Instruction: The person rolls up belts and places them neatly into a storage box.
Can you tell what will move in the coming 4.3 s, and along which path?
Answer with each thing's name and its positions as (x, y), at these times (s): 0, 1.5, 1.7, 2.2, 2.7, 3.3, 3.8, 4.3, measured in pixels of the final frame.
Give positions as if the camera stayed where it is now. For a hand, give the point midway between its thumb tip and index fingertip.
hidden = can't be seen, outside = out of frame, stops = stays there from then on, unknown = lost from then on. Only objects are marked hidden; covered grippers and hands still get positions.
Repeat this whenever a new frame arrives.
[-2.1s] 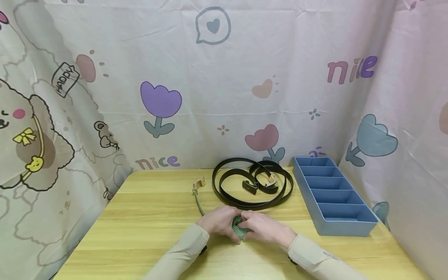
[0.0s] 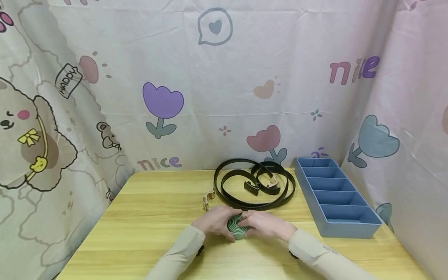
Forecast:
green belt with gold buckle: (237, 226) (234, 226) (234, 226) (231, 224) (229, 224) (227, 226) (226, 227) (229, 217)
left hand: (235, 230) (233, 229) (231, 229) (221, 221) (217, 221) (223, 221) (219, 221) (221, 213)
right hand: (237, 235) (234, 235) (234, 235) (233, 237) (231, 235) (229, 236) (228, 235) (233, 213)

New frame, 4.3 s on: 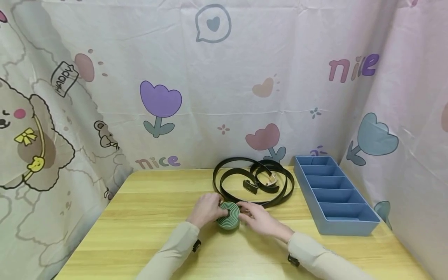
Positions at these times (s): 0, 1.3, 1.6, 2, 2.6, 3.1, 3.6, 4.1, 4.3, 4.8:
green belt with gold buckle: (228, 215) (269, 183) (283, 180) (301, 176) (318, 173) (316, 179) (316, 181) (318, 182) (318, 182) (332, 182)
left hand: (220, 212) (257, 191) (271, 195) (287, 210) (318, 228) (325, 235) (325, 236) (320, 234) (309, 228) (266, 211)
right hand: (232, 212) (262, 181) (275, 179) (295, 174) (314, 168) (311, 178) (310, 182) (313, 179) (306, 180) (279, 181)

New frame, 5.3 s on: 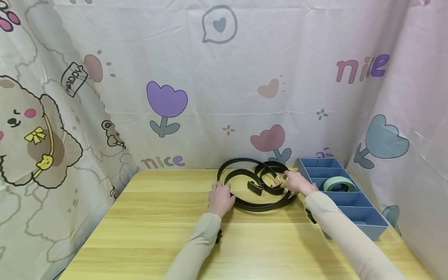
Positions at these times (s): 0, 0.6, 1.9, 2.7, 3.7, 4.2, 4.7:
black belt with gold buckle: (256, 184) (255, 185) (245, 203) (220, 207) (191, 208) (189, 203) (189, 208)
left hand: (228, 194) (224, 200) (214, 175) (182, 183) (151, 188) (144, 194) (157, 214)
right hand: (281, 183) (278, 181) (256, 175) (233, 190) (210, 230) (216, 207) (204, 230)

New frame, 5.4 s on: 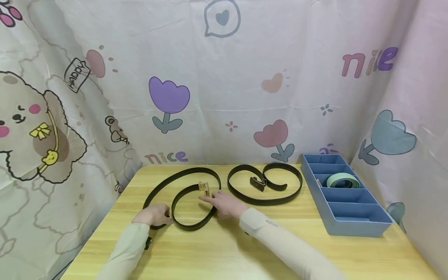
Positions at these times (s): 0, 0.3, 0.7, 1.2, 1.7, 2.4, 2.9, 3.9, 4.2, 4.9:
black belt with gold buckle: (185, 198) (184, 198) (190, 196) (197, 197) (200, 197) stops
left hand: (166, 223) (172, 227) (190, 242) (213, 230) (222, 232) (222, 231) (224, 227) (225, 228) stops
right hand: (204, 207) (207, 198) (208, 189) (217, 215) (224, 229) (226, 224) stops

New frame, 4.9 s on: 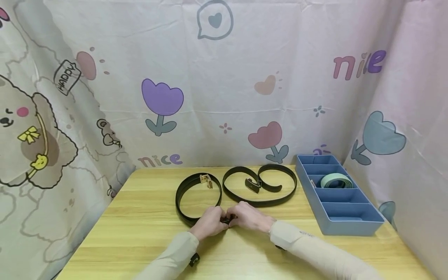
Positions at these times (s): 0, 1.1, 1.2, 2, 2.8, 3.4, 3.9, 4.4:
left hand: (223, 229) (224, 230) (225, 229) (224, 229) (221, 228) (220, 229) (219, 231) (216, 219)

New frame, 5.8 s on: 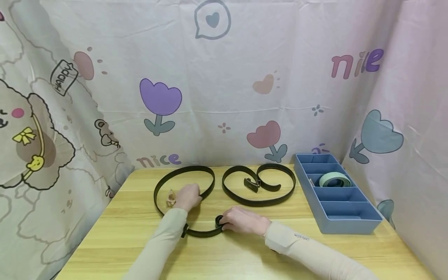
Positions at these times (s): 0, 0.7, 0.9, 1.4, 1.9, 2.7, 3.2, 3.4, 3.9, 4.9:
black belt with gold buckle: (186, 201) (189, 202) (189, 201) (190, 201) (191, 199) (192, 199) (193, 199) stops
left hand: (192, 200) (216, 231) stops

